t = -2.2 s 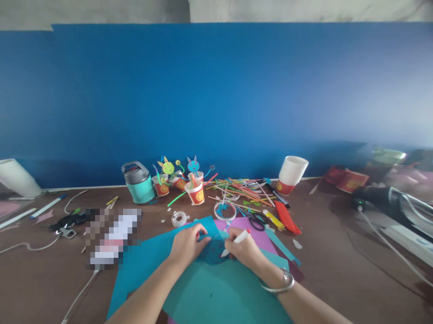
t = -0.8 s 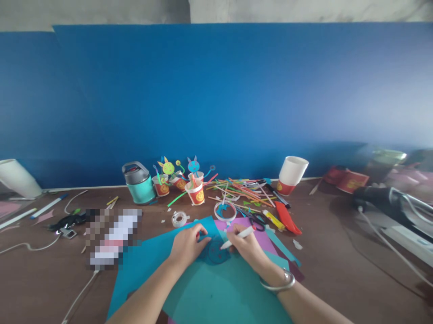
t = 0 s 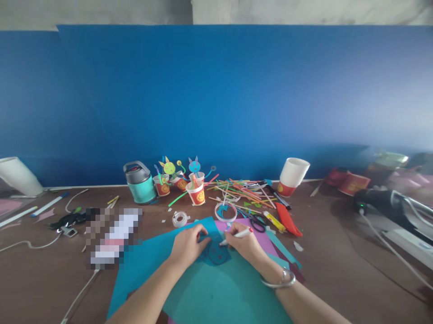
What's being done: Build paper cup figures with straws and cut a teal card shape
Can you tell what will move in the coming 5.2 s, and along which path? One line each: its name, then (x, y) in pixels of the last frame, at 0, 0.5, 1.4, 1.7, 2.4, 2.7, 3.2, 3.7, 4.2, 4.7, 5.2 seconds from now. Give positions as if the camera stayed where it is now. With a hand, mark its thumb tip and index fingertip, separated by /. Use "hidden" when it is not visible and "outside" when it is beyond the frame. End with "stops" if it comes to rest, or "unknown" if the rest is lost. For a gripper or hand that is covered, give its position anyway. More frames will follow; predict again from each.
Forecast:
white marker with red end: (236, 237) (236, 235) (238, 236) (239, 235) (233, 239) (233, 239) (233, 238) (230, 238) (229, 240) (228, 239) (242, 225)
left hand: (208, 239)/(206, 236) (207, 239)/(206, 236) (208, 239)/(206, 236) (208, 239)/(206, 236) (208, 239)/(206, 236) (208, 238)/(207, 236) (208, 239)/(207, 236) (208, 238)/(206, 236) (207, 237)/(207, 237) (206, 231)/(207, 235) (197, 218)/(200, 222)
right hand: (226, 234)/(231, 239) (225, 232)/(231, 237) (228, 233)/(233, 238) (228, 232)/(233, 236) (223, 236)/(229, 241) (224, 239)/(228, 243) (223, 235)/(228, 241) (220, 237)/(225, 241) (218, 239)/(224, 243) (218, 236)/(224, 241) (232, 217)/(229, 225)

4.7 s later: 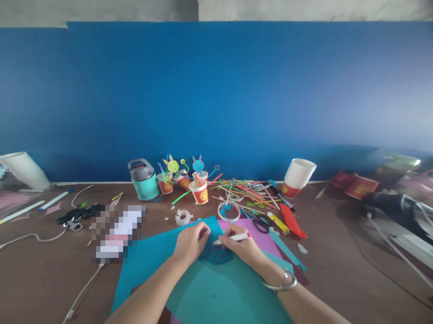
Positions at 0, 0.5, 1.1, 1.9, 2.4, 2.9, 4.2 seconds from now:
white marker with red end: (231, 238) (245, 225) (233, 222) (244, 238) stops
left hand: (209, 230)/(209, 234) (200, 216)/(203, 221) (199, 215)/(203, 219) (205, 224)/(207, 224) stops
right hand: (221, 235)/(227, 241) (236, 217)/(232, 225) (224, 214)/(220, 221) (230, 234)/(239, 241) (234, 238)/(241, 243) (234, 240)/(241, 243) (233, 236)/(240, 241)

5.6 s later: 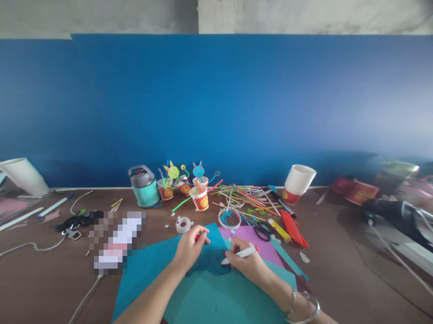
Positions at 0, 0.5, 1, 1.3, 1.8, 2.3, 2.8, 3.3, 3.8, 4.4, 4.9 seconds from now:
white marker with red end: (240, 255) (239, 257) (239, 259) (239, 258) (249, 241) (239, 256) (237, 254) (250, 236) (249, 235) (238, 243) (234, 250)
left hand: (206, 233)/(208, 233) (206, 233)/(209, 233) (205, 233)/(209, 233) (205, 233)/(209, 233) (205, 233)/(209, 234) (205, 234)/(208, 234) (206, 233)/(209, 233) (206, 228)/(209, 230) (206, 239)/(209, 236) (201, 226)/(201, 226) (202, 227)/(203, 227)
right hand: (226, 253)/(233, 256) (226, 258)/(232, 260) (227, 258)/(232, 261) (227, 258)/(233, 261) (235, 234)/(241, 244) (225, 256)/(231, 259) (223, 251)/(230, 256) (238, 227)/(239, 234) (239, 226)/(235, 232) (222, 238)/(230, 246) (219, 250)/(226, 252)

